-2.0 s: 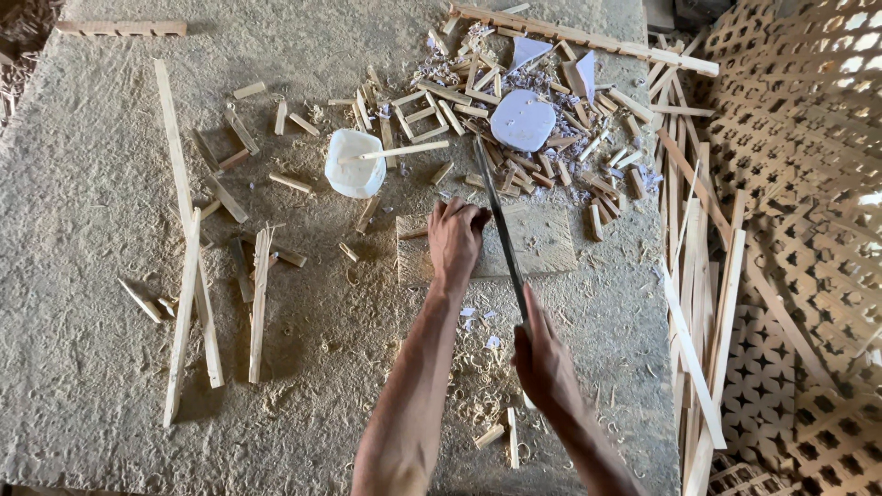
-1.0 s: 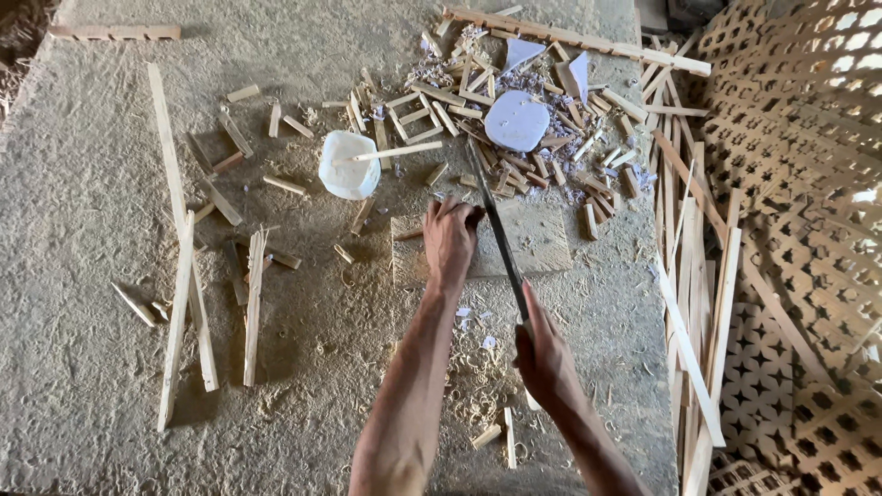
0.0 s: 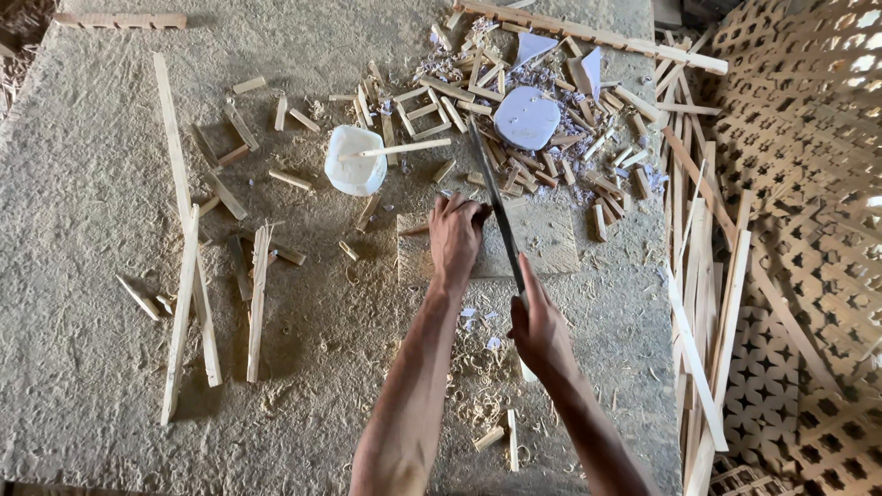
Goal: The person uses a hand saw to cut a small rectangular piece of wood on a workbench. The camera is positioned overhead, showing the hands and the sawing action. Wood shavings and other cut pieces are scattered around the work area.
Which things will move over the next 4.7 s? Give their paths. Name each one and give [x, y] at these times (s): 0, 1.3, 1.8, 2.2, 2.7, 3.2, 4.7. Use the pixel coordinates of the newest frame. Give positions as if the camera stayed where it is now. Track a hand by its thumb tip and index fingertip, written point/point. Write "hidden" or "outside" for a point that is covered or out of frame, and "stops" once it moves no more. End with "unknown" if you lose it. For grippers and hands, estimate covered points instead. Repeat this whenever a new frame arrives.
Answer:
hand saw with white handle: [511, 249] [516, 261] [508, 250] [504, 230] [515, 270] [513, 253] [522, 282]
right hand: [515, 299]/[521, 256] [520, 314]/[526, 272] [511, 300]/[516, 258] [507, 273]/[514, 228] [520, 324]/[529, 279] [512, 303]/[519, 258] [531, 334]/[540, 295]

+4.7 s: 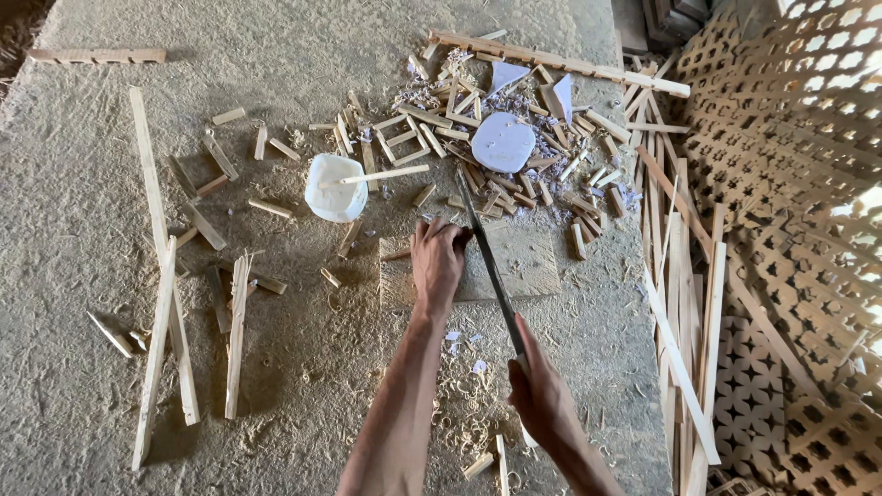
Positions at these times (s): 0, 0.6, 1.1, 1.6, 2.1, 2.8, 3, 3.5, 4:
hand saw with white handle: [504, 306] [529, 284] [499, 283] [497, 279] [491, 271] [495, 275] [495, 280] [493, 271] [488, 256]
right hand: [516, 359]/[523, 319] [533, 335]/[550, 295] [509, 332]/[517, 294] [503, 330]/[509, 288] [501, 323]/[505, 281] [497, 325]/[503, 283] [499, 329]/[509, 288] [494, 320]/[498, 276] [493, 304]/[495, 258]

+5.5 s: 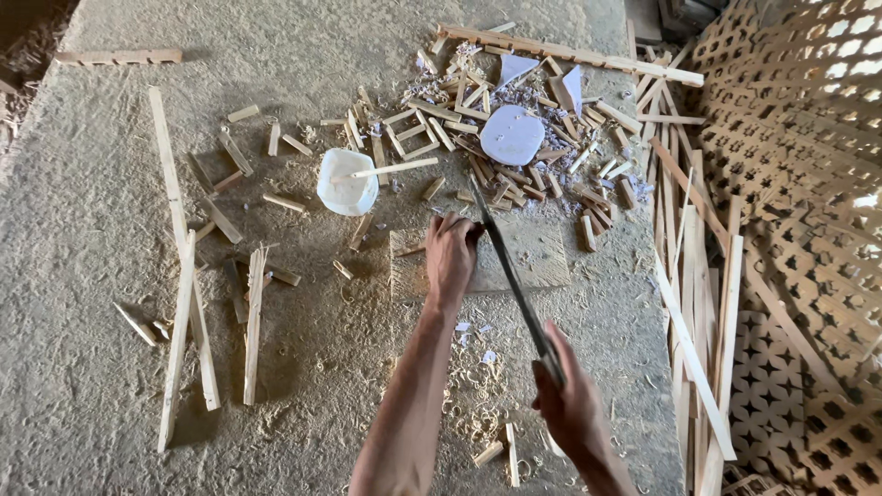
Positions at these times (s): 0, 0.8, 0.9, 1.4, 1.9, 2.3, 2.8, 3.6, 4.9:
hand saw with white handle: [526, 313] [529, 268] [522, 272] [509, 269] [506, 268] [505, 266] [505, 269] [501, 267] [523, 271]
right hand: [536, 363]/[552, 324] [541, 323]/[553, 288] [535, 320]/[545, 288] [517, 318]/[523, 284] [511, 318]/[519, 283] [507, 307]/[514, 269] [512, 316]/[518, 279] [507, 317]/[519, 277] [530, 313]/[543, 277]

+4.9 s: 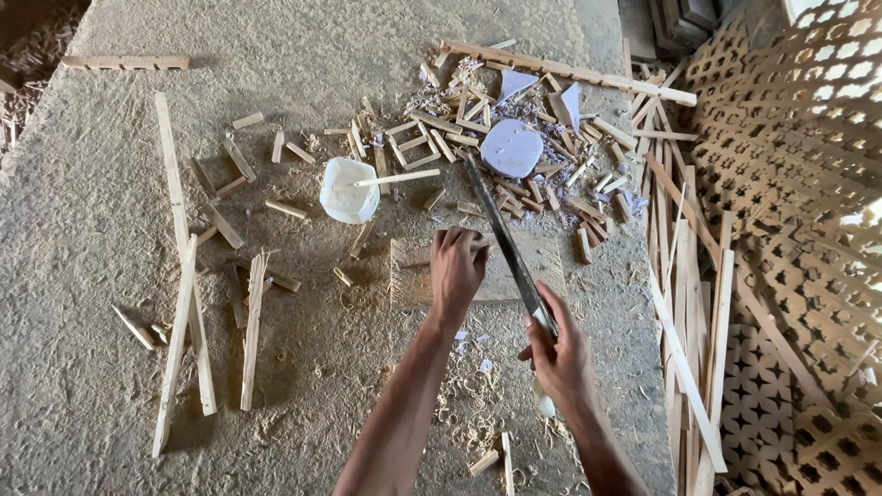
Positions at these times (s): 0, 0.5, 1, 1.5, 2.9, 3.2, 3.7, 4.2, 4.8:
hand saw with white handle: [524, 280] [511, 276] [505, 276] [501, 263] [529, 340] [548, 344] [546, 267] [509, 272] [504, 264]
right hand: [530, 321]/[543, 286] [517, 319]/[525, 282] [508, 323]/[515, 286] [502, 310]/[514, 272] [534, 396]/[541, 352] [550, 394]/[567, 346] [555, 335]/[573, 290] [520, 319]/[529, 286] [508, 312]/[516, 273]

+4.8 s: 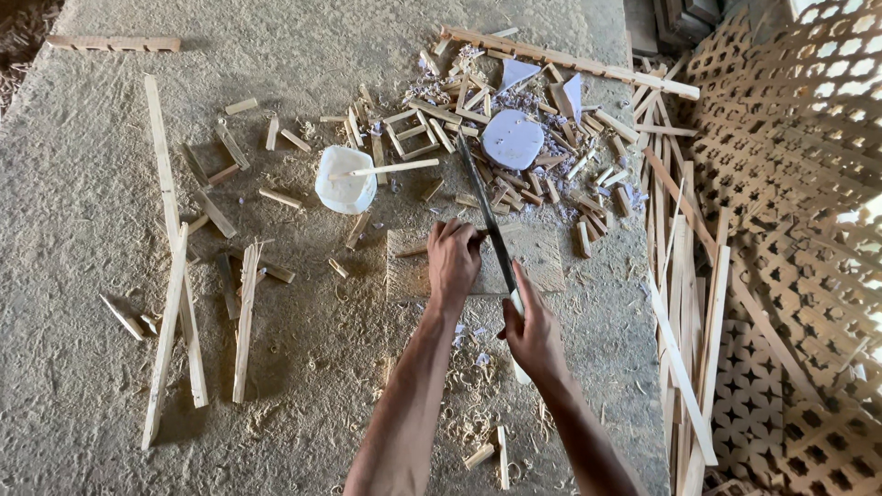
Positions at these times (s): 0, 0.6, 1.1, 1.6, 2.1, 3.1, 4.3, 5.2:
hand saw with white handle: [502, 256] [503, 258] [510, 267] [506, 270] [508, 272] [504, 260] [513, 272] [517, 301]
left hand: [482, 239]/[477, 245] [482, 242]/[477, 244] [480, 231]/[475, 240] [478, 237]/[473, 235] [482, 238]/[480, 228] [484, 235]/[481, 238] stops
right hand: [506, 306]/[514, 266] [503, 306]/[515, 269] [517, 317]/[528, 279] [511, 317]/[522, 280] [511, 323]/[523, 282] [507, 311]/[514, 272] [520, 318]/[532, 282] [527, 352]/[535, 315]

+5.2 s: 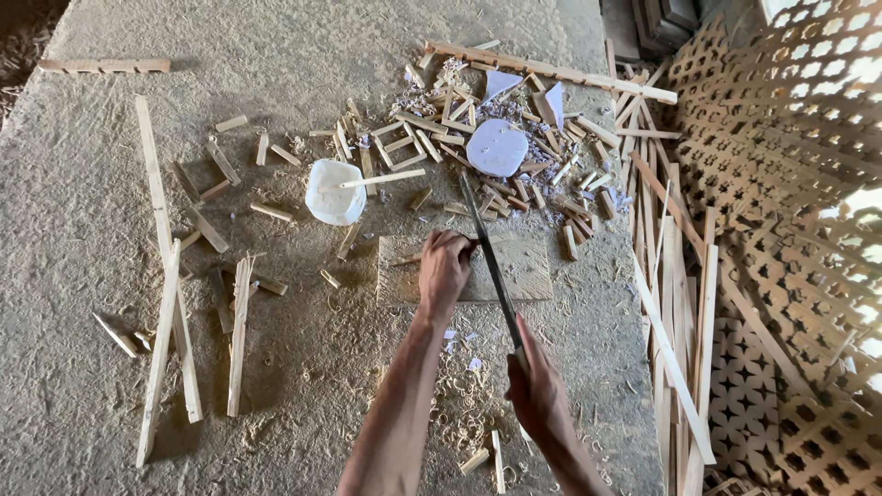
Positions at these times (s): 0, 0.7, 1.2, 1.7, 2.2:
hand saw with white handle: [504, 306] [512, 316] [499, 287] [518, 350] [538, 313]
small thin wooden stick: [444, 251] [442, 248] [440, 251] [432, 234] [433, 242]
flat rectangular wooden board: [464, 270] [464, 270] [464, 270] [449, 291] [451, 295]
left hand: [476, 250]/[474, 243] [473, 242]/[470, 243] [471, 244]/[466, 247] [453, 231]/[453, 228] [460, 240]/[459, 234]
right hand: [515, 356]/[523, 319] [523, 369]/[530, 330] [510, 329]/[517, 293] [528, 414]/[534, 371] [540, 366]/[555, 332]

